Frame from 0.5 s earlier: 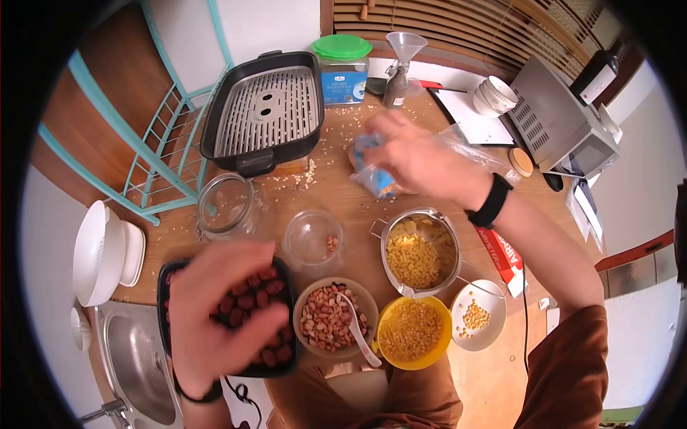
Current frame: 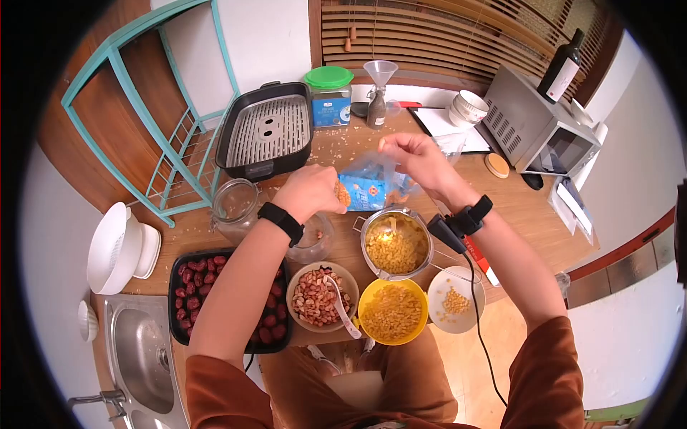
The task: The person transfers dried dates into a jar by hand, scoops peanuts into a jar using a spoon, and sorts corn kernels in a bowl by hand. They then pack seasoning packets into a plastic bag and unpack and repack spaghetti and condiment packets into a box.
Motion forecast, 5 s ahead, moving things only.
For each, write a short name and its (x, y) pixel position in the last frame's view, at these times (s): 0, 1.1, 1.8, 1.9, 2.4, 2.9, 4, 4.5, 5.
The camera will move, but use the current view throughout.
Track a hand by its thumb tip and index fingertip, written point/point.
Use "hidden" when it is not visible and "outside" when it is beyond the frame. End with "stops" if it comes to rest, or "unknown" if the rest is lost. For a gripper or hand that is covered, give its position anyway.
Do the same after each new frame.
clear plastic zip bag: (374, 180) (372, 101) (432, 86) (413, 126) (432, 175) (460, 193) (499, 197) stops
red and white Airmeter box: (472, 247) (472, 247) (472, 247) (472, 247) (472, 217) (493, 211) (483, 160) (460, 140) (461, 121)
left hand: (337, 206)/(326, 185) (305, 48)/(302, 52) (335, 123)/(351, 104) (345, 148)/(369, 133) (369, 204)/(371, 169) (381, 203)/(379, 164) (446, 123)/(418, 123) (459, 110)/(414, 94) (473, 102)/(423, 76)
right hand: (383, 148)/(377, 152) (436, 43)/(420, 37) (475, 124)/(467, 123) (493, 145)/(485, 140) (477, 253)/(492, 227) (506, 229)/(495, 229) (505, 188)/(486, 186) (491, 171)/(466, 175) (480, 182)/(467, 182)

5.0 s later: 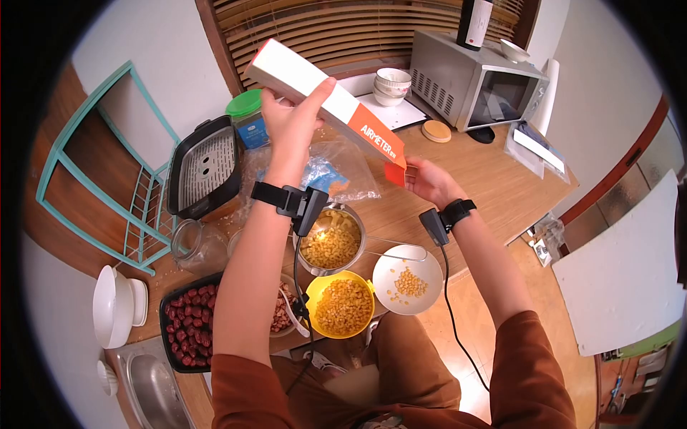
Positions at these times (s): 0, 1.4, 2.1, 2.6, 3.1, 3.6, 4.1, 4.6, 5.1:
red and white Airmeter box: (333, 105) (372, 86) (313, 99) (276, 112) (257, 103) (300, 98) (378, 121) (395, 151) (402, 151)
long yellow spaghetti packet: hidden (415, 174) (413, 168) (392, 186) (393, 192) stops
orange Airmeter sauce pouch: hidden hidden (419, 151) (367, 171) (367, 171) (367, 171) (367, 171) (375, 164) (383, 160)
small yellow condiment packet: hidden hidden hidden (437, 194) (429, 234) stops
left hand: (335, 83)/(293, 79) (383, 53)/(335, 43) (293, 64)/(268, 71) (264, 83)/(234, 89) (236, 71)/(208, 80) (271, 71)/(256, 67) (333, 150)/(315, 129) (349, 188)/(343, 162) (334, 183)/(342, 166)
right hand: (405, 154)/(393, 158) (408, 149)/(397, 157) (439, 170)/(435, 171) (443, 181)/(444, 183) (387, 181)/(393, 164) (365, 153)/(373, 132) (416, 157)/(425, 137) (430, 185)/(440, 169) (428, 212)/(432, 195)

